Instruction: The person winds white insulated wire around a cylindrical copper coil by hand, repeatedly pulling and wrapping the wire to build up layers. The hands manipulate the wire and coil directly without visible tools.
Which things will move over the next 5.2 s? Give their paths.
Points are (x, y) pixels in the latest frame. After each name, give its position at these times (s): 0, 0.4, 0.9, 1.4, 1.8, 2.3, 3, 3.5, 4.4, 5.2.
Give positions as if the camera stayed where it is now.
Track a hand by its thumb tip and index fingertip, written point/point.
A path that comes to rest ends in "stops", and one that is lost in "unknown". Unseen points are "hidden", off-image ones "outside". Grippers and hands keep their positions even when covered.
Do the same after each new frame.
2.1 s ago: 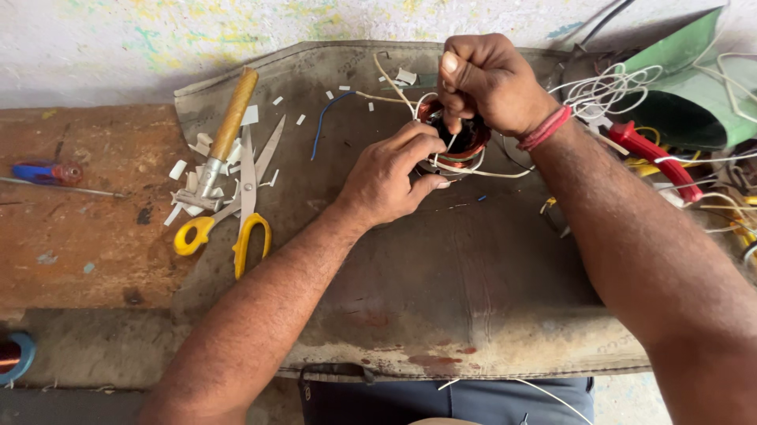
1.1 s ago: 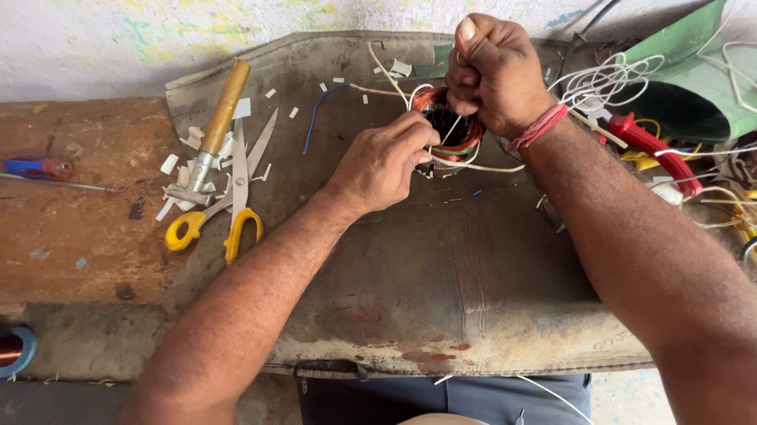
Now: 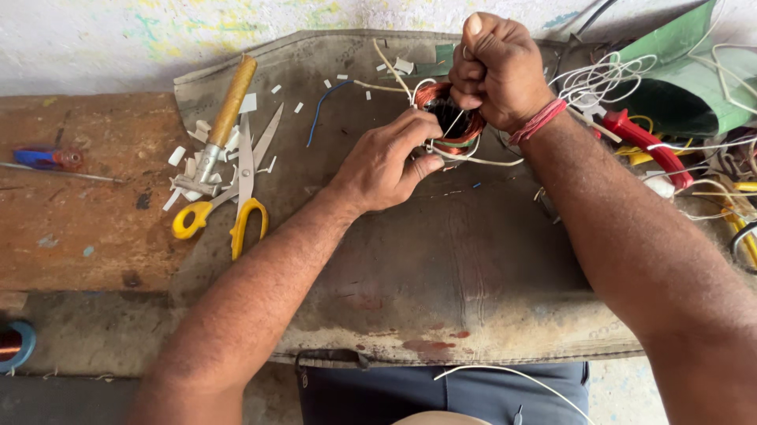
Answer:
copper coil stator: (447, 120) (448, 122) (449, 122) (449, 120) (451, 117) (446, 116) (447, 117) (445, 113) (455, 115) (461, 113)
long white binding wire: (451, 125) (453, 126) (453, 125) (455, 127) (455, 123) (453, 121) (451, 123) (436, 129) (434, 150) (434, 153)
left hand: (437, 153)/(434, 137) (443, 149)/(430, 141) (449, 178)/(439, 132) (444, 172)/(432, 141) (451, 172)/(435, 123) (454, 169)/(412, 59) (423, 156)/(436, 120) (428, 145)/(427, 129) (437, 147)/(440, 129) (442, 138)/(431, 137)
right hand: (473, 17)/(479, 55) (473, 25)/(480, 56) (472, 21)/(478, 59) (475, 19)/(478, 56) (478, 14)/(482, 50) (482, 11)/(483, 49) (484, 26)/(483, 65) (453, 62)/(462, 91) (381, 214)/(392, 199) (379, 215)/(397, 203)

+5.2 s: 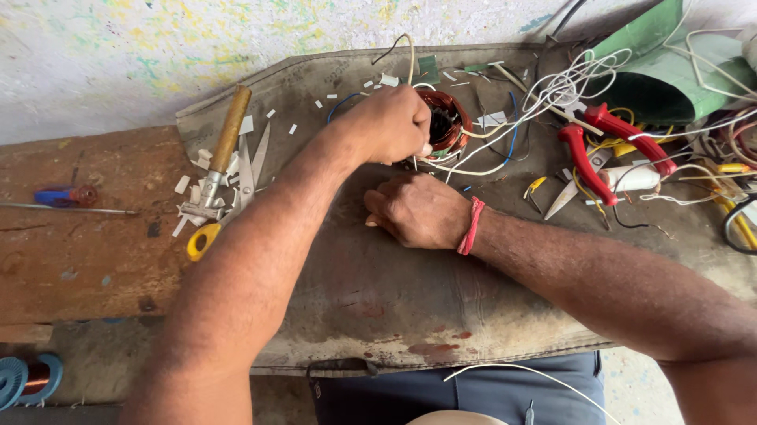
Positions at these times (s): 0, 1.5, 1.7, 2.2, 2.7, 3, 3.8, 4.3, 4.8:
long white binding wire: (416, 164) (413, 162) (418, 161) (414, 162) (412, 165) (414, 169) (417, 169) (415, 172) (434, 177)
left hand: (423, 149)/(413, 149) (466, 141)/(434, 137) (469, 144)/(441, 140) (411, 132)/(417, 121) (410, 160)/(416, 148) (405, 157)/(418, 149) (411, 158)/(420, 144) (406, 159)/(417, 150) (427, 165)/(422, 149)

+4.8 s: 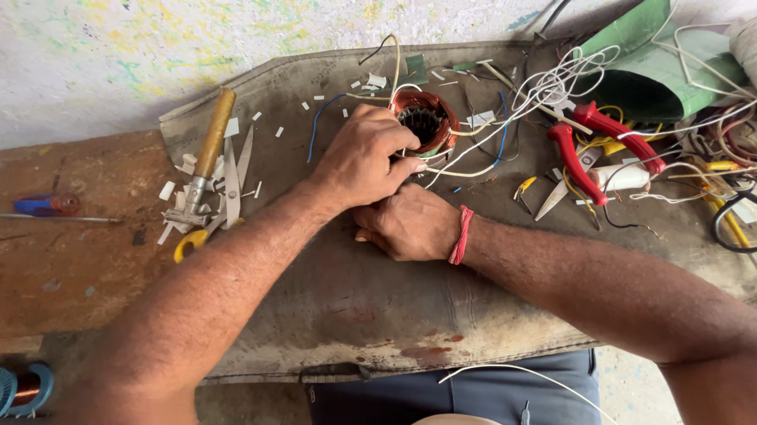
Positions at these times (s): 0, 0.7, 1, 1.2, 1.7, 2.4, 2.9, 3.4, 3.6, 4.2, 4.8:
long white binding wire: (425, 177) (403, 169) (400, 172) (401, 174) (405, 173) (435, 146) (399, 188) (436, 151) (439, 172) (434, 161) (414, 188)
left hand: (417, 165)/(411, 149) (388, 158)/(407, 135) (399, 164)/(403, 147) (398, 157)/(404, 145) (395, 160)/(405, 147) (384, 193)/(386, 190) (392, 202)/(386, 166) (384, 197)/(371, 206) (390, 206)/(382, 193) (390, 187)/(369, 199) (385, 187)/(370, 201)
right hand: (362, 240)/(367, 224) (364, 245)/(374, 230) (360, 248)/(381, 233) (357, 248)/(380, 234) (357, 251)/(382, 235) (518, 80)/(523, 75) (413, 124)/(420, 117) outside outside/(626, 5) outside (430, 106)/(427, 100)

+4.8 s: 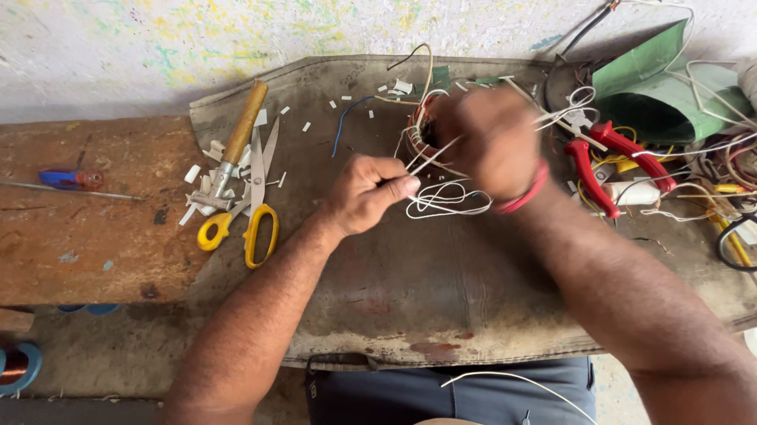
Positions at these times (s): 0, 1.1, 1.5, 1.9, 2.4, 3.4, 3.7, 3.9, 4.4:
long white binding wire: (442, 189) (454, 194) (451, 198) (431, 233) (418, 226) (415, 206) stops
left hand: (414, 186)/(397, 198) (406, 197)/(394, 204) (422, 202)/(404, 201) (413, 189)/(417, 203) (402, 185)/(401, 191) (391, 169)/(388, 171) (400, 177)/(394, 177) (403, 180)/(392, 181) (406, 183)/(392, 186)
right hand: (465, 113)/(464, 107) (675, 5)/(660, 45) (591, 51)/(542, 63) (386, 227)/(372, 148) (387, 222)/(399, 192) (423, 219)/(439, 220) (426, 207)/(443, 209) (424, 207)/(441, 207) (425, 194)/(441, 195)

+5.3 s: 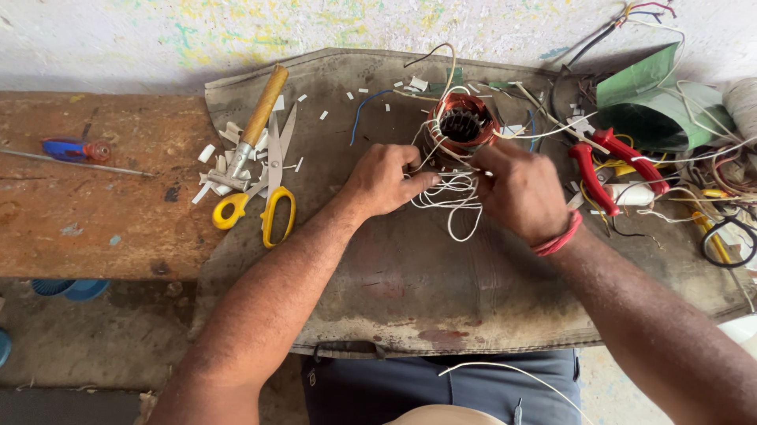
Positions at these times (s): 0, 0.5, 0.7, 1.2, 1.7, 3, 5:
long white binding wire: (450, 194) (438, 195) (434, 198) (434, 193) (446, 196) (463, 186) (478, 127)
left hand: (436, 180)/(414, 175) (439, 178)/(416, 175) (444, 177)/(417, 179) (438, 174)/(426, 179) (442, 179)/(429, 176) (441, 187)/(427, 187) (445, 189)/(420, 189)
right hand: (484, 172)/(477, 162) (461, 174)/(466, 169) (452, 171)/(463, 168) (456, 181)/(455, 169) (484, 152)/(475, 143) (538, 74)/(533, 55) unknown

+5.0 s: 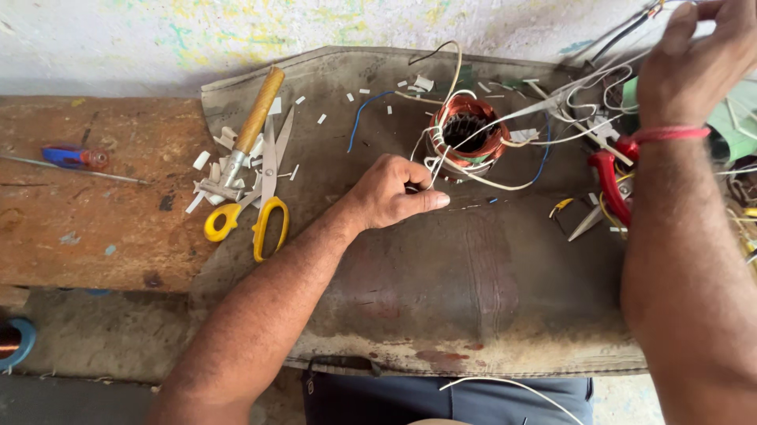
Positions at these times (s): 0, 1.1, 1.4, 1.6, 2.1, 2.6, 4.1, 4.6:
long white binding wire: (485, 130) (458, 160) (456, 154) (457, 156) (446, 165) (441, 180) (445, 180) (445, 170)
left hand: (444, 201)/(417, 199) (404, 138)/(410, 116) (436, 161)/(450, 138) (437, 156)/(444, 143) (437, 153)/(441, 142) (434, 151)/(444, 139) (442, 155)/(450, 143) (443, 156)/(450, 144)

